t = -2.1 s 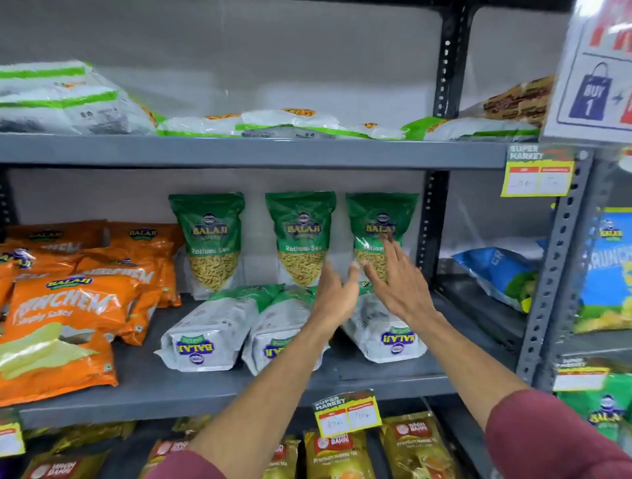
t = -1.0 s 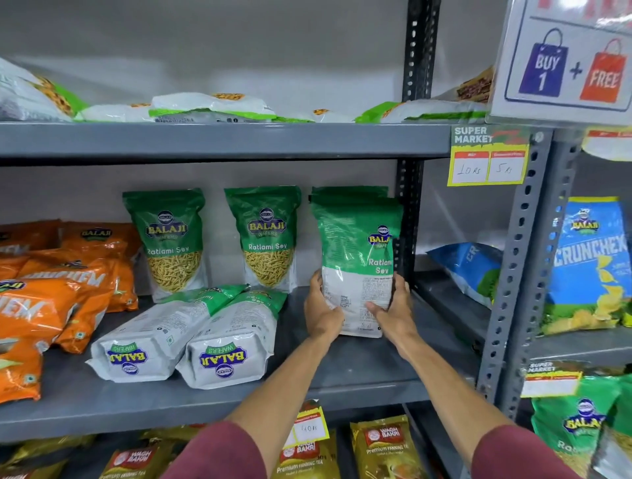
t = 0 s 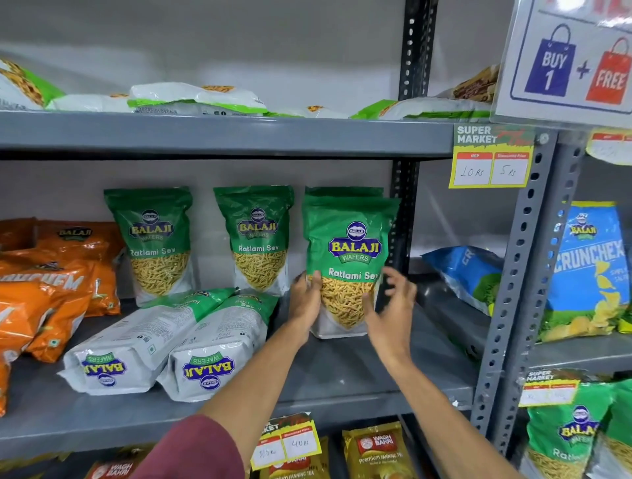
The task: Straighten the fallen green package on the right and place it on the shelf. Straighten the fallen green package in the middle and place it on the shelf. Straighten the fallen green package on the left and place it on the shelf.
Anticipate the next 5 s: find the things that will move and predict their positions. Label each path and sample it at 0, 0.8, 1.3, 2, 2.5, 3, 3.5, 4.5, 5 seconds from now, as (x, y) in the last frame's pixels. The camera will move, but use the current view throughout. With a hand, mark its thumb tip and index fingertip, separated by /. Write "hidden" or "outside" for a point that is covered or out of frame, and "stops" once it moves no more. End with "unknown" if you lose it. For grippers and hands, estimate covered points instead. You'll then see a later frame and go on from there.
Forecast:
green and white Balaji Ratlami Sev pouch: (347, 267) (379, 281) stops
green and white Balaji Ratlami Sev pouch: (219, 346) (219, 346) (219, 346) (248, 331) (260, 274) (254, 268) (245, 267) (257, 284) (253, 282)
left hand: (319, 272)/(319, 273) (334, 299)/(344, 297) (258, 276)/(264, 263) (219, 320)/(215, 311) (229, 327)/(226, 287) (252, 299)/(229, 277) (208, 284)/(219, 284) (210, 306)/(220, 292) (115, 304)/(121, 309)
right hand: (361, 295)/(377, 273) (397, 311)/(403, 294) (304, 286)/(303, 276) (251, 322)/(258, 319) (262, 327)/(281, 282) (238, 327)/(254, 296) (275, 293)/(293, 272) (286, 320)/(301, 295) (153, 316)/(174, 336)

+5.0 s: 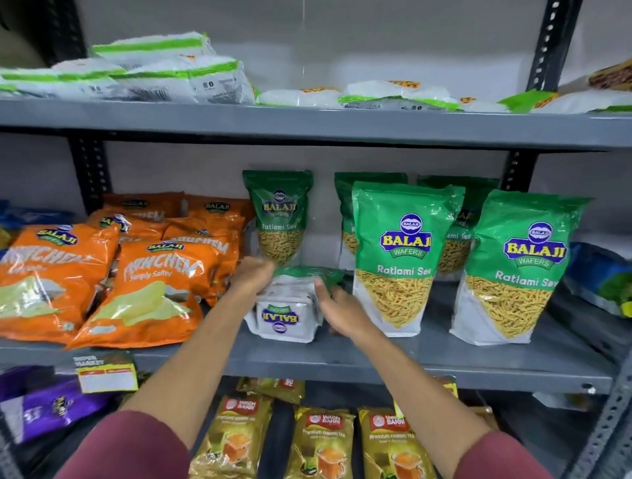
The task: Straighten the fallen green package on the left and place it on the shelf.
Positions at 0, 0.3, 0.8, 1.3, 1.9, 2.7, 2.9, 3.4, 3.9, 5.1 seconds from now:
green and white Balaji Ratlami Sev pouch: (400, 259) (400, 259) (400, 259) (400, 259) (400, 259) (400, 259) (400, 259) (400, 259) (394, 259) (379, 264)
green and white Balaji Ratlami Sev pouch: (289, 302) (292, 298) (294, 250) (290, 249) (274, 243) (269, 254) (268, 261) (262, 260) stops
left hand: (276, 268)/(277, 272) (276, 284)/(275, 286) (273, 276)/(258, 239) (285, 274)/(273, 264) (243, 253)/(249, 254) (230, 279)/(245, 275) (228, 286)/(242, 280) (289, 281)/(280, 261) (373, 302)/(360, 295) (485, 314)/(451, 297)
right hand: (315, 280)/(319, 300) (310, 287)/(314, 297) (304, 284)/(324, 248) (292, 283)/(309, 267) (297, 271)/(317, 253) (289, 301)/(298, 289) (288, 309)/(298, 295) (376, 290)/(383, 275) (422, 293)/(422, 286) (549, 305)/(526, 301)

